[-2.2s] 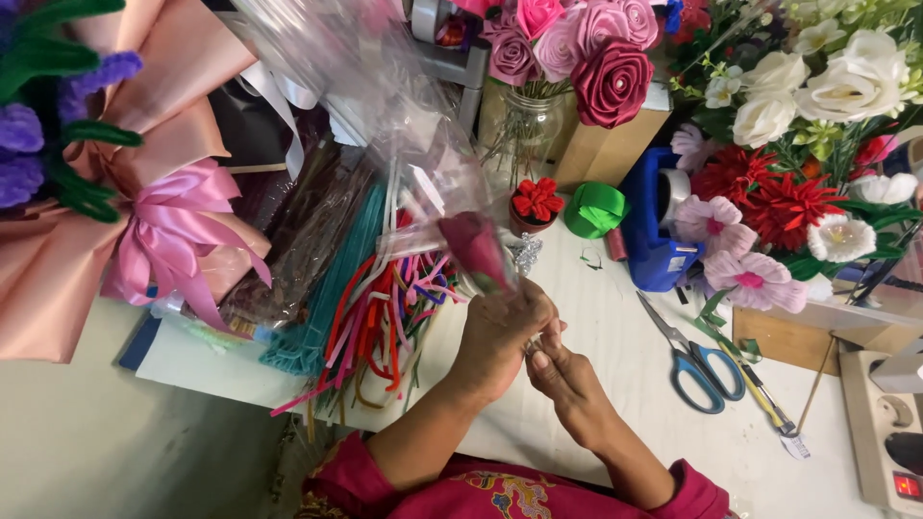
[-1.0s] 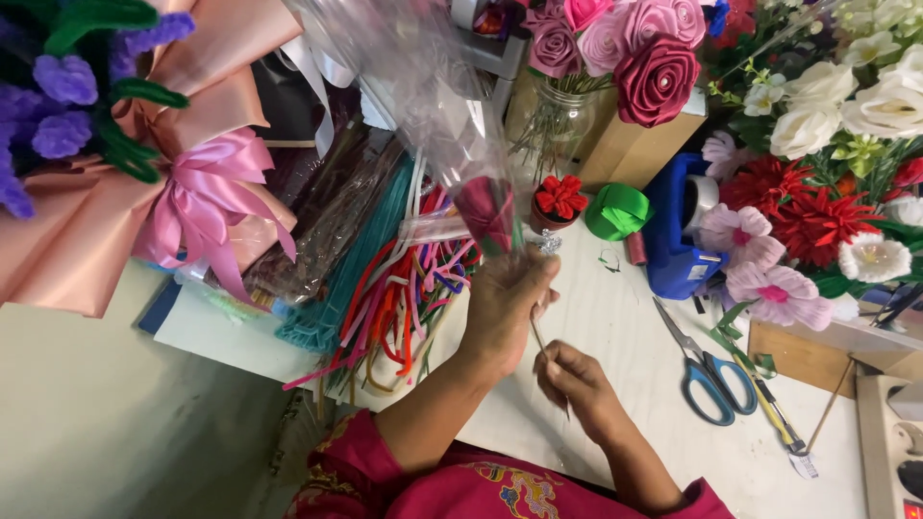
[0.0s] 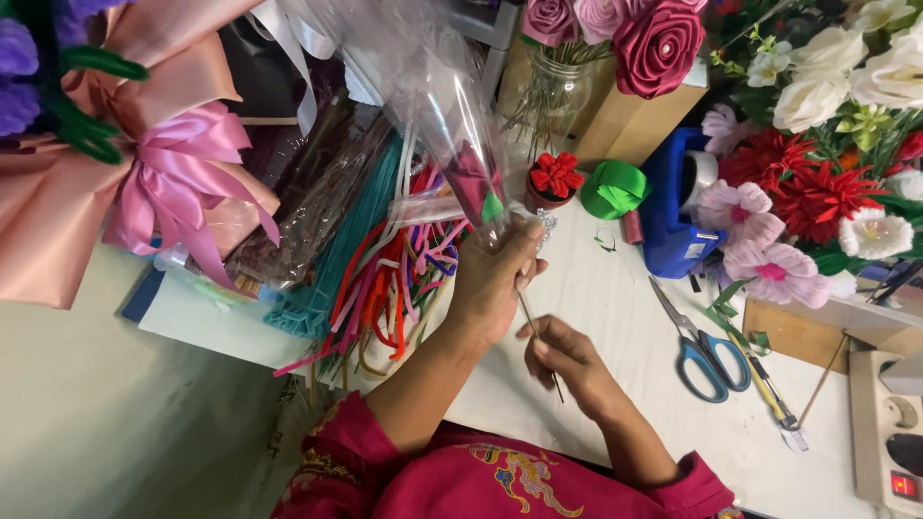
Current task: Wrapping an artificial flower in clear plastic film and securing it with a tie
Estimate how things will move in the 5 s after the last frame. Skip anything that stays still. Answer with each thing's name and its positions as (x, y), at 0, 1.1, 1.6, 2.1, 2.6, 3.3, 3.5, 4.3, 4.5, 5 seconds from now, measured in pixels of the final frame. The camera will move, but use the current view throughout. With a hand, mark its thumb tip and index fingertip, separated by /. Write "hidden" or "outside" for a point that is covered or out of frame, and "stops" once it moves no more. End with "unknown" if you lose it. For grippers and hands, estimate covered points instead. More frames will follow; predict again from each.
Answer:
dark red artificial rose in clear plastic sleeve: (479, 195) (507, 202) (569, 119) (628, 145) (693, 257) (679, 253) (677, 251) (675, 247) (682, 239) (669, 253)
left hand: (539, 227)/(526, 238) (565, 244)/(552, 243) (647, 168)/(629, 185) (636, 160)/(605, 160) (633, 249)/(642, 238) (590, 265)/(592, 251) (587, 265)/(592, 252) (585, 262)/(582, 253) (596, 237)/(592, 243) (629, 205)/(628, 223)
right hand: (536, 342)/(522, 338) (551, 333)/(532, 317) (587, 229)/(566, 246) (628, 206)/(620, 197) outside (862, 297)/(767, 242) (839, 293)/(753, 238) (875, 288)/(758, 253) (898, 295)/(791, 250) outside/(823, 303)

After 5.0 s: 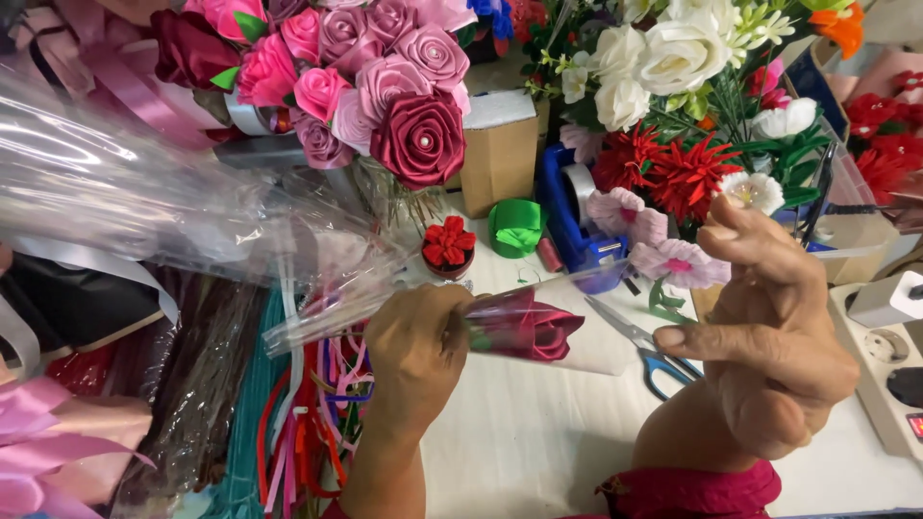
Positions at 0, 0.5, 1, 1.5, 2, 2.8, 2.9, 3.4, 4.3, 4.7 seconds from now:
dark red artificial rose in clear plastic sleeve: (519, 326) (506, 337) (140, 401) (261, 314) (296, 319) (299, 328) (307, 316) (307, 316) (345, 310) (356, 295)
left hand: (460, 294)/(466, 312) (482, 300)/(461, 310) (317, 353)/(299, 350) (328, 308)/(334, 322) (346, 347)/(363, 352) (343, 368)/(356, 360) (351, 345)/(364, 367) (362, 349)/(358, 348) (411, 321)/(405, 330) (406, 338)/(417, 294)
right hand: (788, 414)/(670, 337) (826, 474)/(707, 349) (484, 380)/(456, 313) (443, 389)/(443, 379) (464, 411)/(478, 441) (482, 432)/(490, 452) (475, 420)/(480, 439) (484, 413)/(487, 434) (468, 399)/(459, 416) (478, 390)/(471, 410)

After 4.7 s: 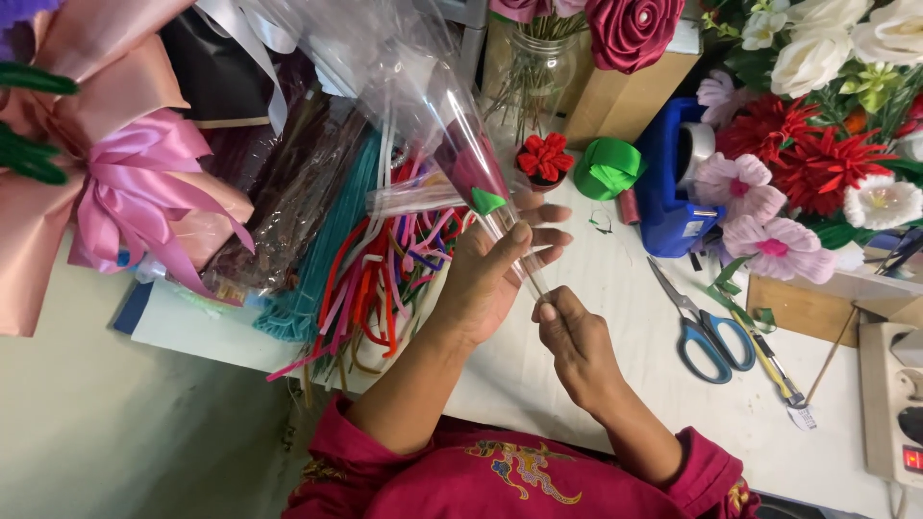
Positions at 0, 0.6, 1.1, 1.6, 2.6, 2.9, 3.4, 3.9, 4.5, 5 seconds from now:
dark red artificial rose in clear plastic sleeve: (475, 176) (470, 181) (469, 187) (503, 190) (527, 209) (444, 162) (425, 157) (445, 180) (448, 171) (432, 159)
left hand: (530, 228)/(537, 194) (552, 259)/(548, 218) (537, 265)/(533, 258) (549, 265)/(546, 264) (568, 274)/(559, 288) (504, 212)/(506, 232) (495, 205)/(498, 221) (502, 234)/(500, 245) (514, 233)/(510, 245) (509, 223)/(504, 234)
right hand: (550, 305)/(532, 322) (549, 308)/(544, 311) (535, 320)/(523, 348) (563, 286)/(553, 267) (567, 247)/(551, 249) (568, 271)/(542, 271) (525, 301)/(510, 324) (536, 314)/(527, 338) (539, 325)/(535, 348) (541, 324)/(533, 347)

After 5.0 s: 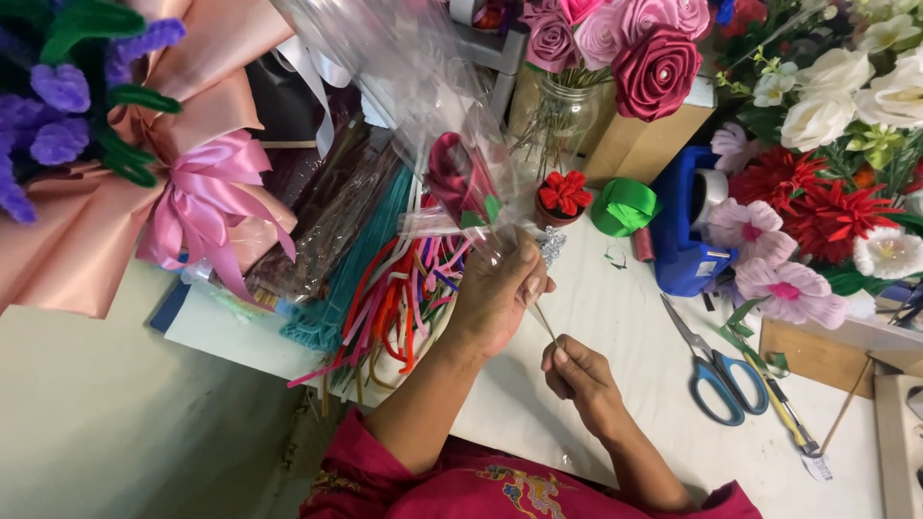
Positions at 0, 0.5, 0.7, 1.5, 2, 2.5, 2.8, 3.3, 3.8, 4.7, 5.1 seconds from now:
dark red artificial rose in clear plastic sleeve: (463, 187) (456, 187) (458, 187) (461, 171) (456, 173) (467, 176) (478, 176) (498, 196) (507, 200) (465, 178) (484, 181)
left hand: (534, 249)/(528, 259) (531, 245)/(524, 258) (533, 242)/(526, 257) (535, 241)/(529, 251) (534, 239)/(529, 247) (539, 241)/(534, 250) (550, 250)/(538, 254) (551, 276)/(547, 277) (550, 277)/(542, 283) (525, 245)/(524, 255) (544, 254)/(545, 259)
right hand: (555, 351)/(546, 373) (560, 348)/(552, 360) (558, 348)/(550, 358) (555, 355)/(548, 368) (555, 351)/(548, 362) (554, 352)/(541, 359) (553, 347)/(542, 360) (681, 256)/(667, 245) (749, 205)/(737, 223) (548, 299)/(527, 298) (538, 327)/(547, 359)

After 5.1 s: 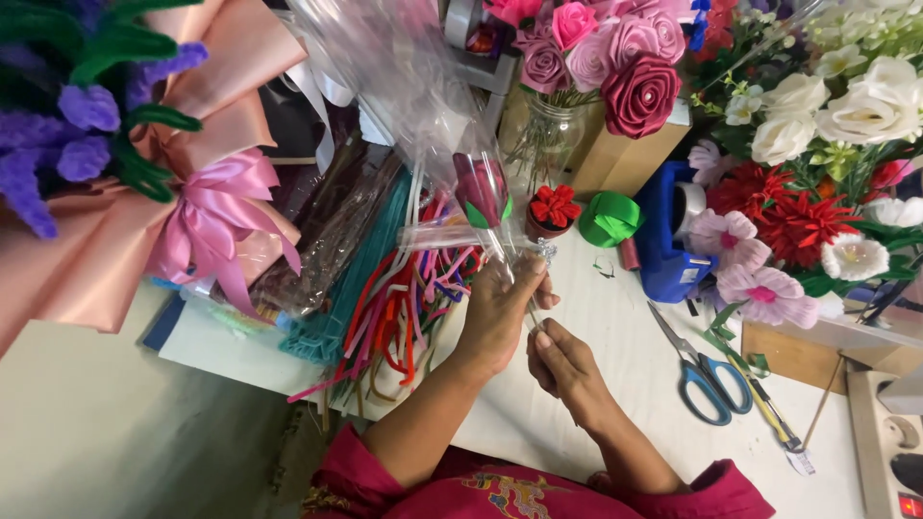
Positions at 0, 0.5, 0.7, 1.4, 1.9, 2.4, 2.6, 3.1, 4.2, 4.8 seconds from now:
dark red artificial rose in clear plastic sleeve: (483, 195) (467, 190) (475, 194) (442, 189) (453, 195) (473, 192) (470, 187) (455, 187) (460, 182) (452, 194)
left hand: (543, 262)/(543, 268) (533, 259)/(528, 263) (540, 264)/(536, 267) (527, 246)/(518, 256) (537, 258)/(526, 253) (545, 266)/(534, 260) (543, 260)/(529, 258) (540, 256)/(526, 253) (536, 258)/(522, 254) (539, 261)/(525, 261)
right hand: (537, 334)/(547, 364) (534, 339)/(521, 352) (541, 341)/(534, 362) (556, 354)/(543, 361) (551, 353)/(540, 365) (551, 363)/(540, 378) (544, 364)/(535, 374) (555, 354)/(543, 363) (551, 361)/(540, 382) (553, 355)/(543, 361)

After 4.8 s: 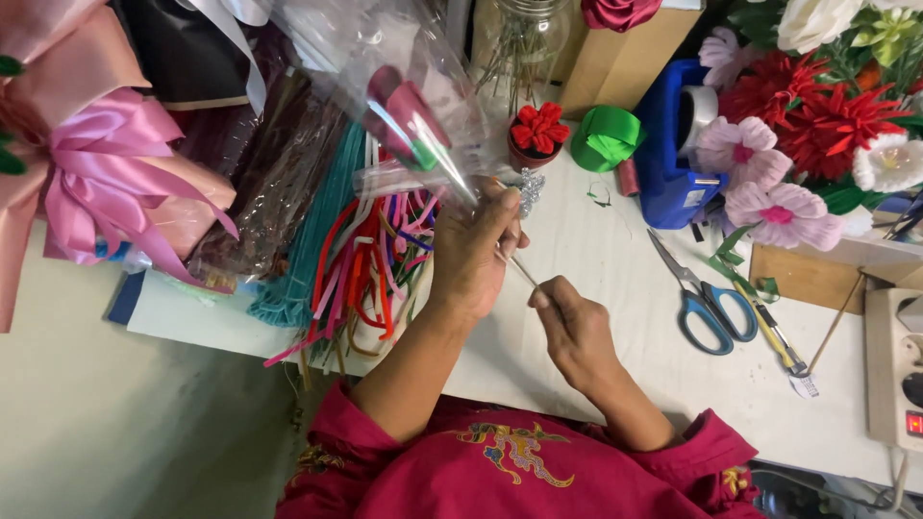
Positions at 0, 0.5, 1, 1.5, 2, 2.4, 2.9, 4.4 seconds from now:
dark red artificial rose in clear plastic sleeve: (410, 125) (421, 141) (426, 135) (446, 146) (460, 141) (455, 136) (441, 138) (461, 150)
left hand: (514, 199)/(498, 200) (523, 201)/(509, 205) (534, 211)/(525, 207) (554, 233)/(540, 229) (551, 243)/(540, 243) (536, 217)/(528, 219) (543, 214)/(528, 218) (554, 228)/(548, 228)
right hand: (540, 299)/(531, 305) (539, 299)/(537, 289) (544, 297)/(534, 304) (540, 302)/(533, 315) (540, 316)/(544, 345) (537, 314)/(535, 341) (535, 292)/(534, 311) (540, 297)/(542, 321)

